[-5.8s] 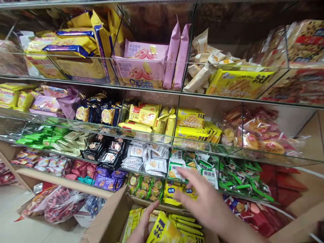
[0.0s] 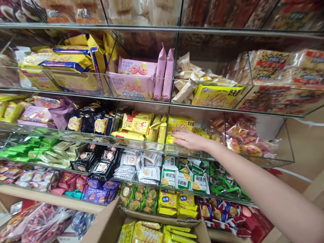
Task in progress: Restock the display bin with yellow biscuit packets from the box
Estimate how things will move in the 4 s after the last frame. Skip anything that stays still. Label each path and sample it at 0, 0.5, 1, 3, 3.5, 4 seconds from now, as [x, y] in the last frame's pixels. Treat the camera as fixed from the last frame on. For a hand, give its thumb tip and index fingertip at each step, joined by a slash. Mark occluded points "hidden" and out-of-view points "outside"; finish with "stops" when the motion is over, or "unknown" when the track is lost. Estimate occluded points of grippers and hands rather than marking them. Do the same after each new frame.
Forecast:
yellow biscuit packet: [175, 139] [184, 140] [184, 140] hidden hidden hidden
yellow biscuit packet: hidden [177, 222] [188, 184] [181, 127] stops
right hand: [174, 140]/[170, 134] [179, 233]/[175, 206] [203, 186]/[203, 174] [194, 128]/[196, 119] [198, 177]/[194, 169] outside/[183, 224]

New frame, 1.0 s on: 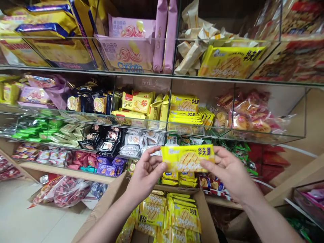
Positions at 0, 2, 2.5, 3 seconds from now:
yellow biscuit packet: [187, 158] [182, 106] stops
right hand: [202, 158]/[203, 149] [196, 106]/[199, 96] [198, 151]/[194, 143] [181, 208]/[182, 191]

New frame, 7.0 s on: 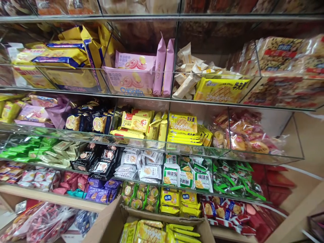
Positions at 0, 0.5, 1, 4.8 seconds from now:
yellow biscuit packet: hidden hidden outside [184, 126]

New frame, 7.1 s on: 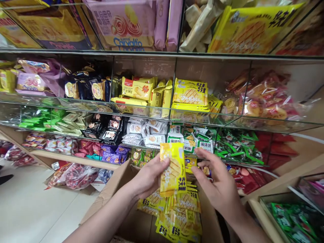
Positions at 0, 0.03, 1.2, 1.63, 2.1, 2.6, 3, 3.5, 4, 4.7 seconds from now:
yellow biscuit packet: [173, 169] [175, 171] [188, 100] [186, 99] [203, 68] [175, 149] [197, 91] [193, 98] stops
right hand: [195, 172]/[198, 152] [193, 172]/[196, 150] [195, 94]/[203, 89] [187, 96]/[191, 86] [204, 81]/[211, 75] [191, 147]/[186, 127] [206, 90]/[211, 86] [198, 98]/[201, 90] [201, 99]/[202, 88] [201, 98]/[202, 90]

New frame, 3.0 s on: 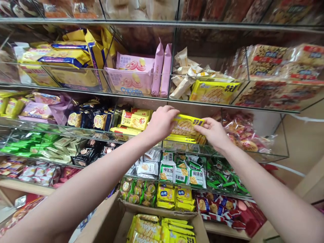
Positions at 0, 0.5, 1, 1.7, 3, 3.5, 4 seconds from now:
yellow biscuit packet: hidden hidden hidden hidden hidden outside [178, 206]
left hand: [176, 121]/[180, 112] [179, 131]/[180, 120] [183, 135]/[180, 117] [181, 136]/[180, 117] unknown
right hand: [193, 126]/[198, 122] [188, 130]/[191, 123] stops

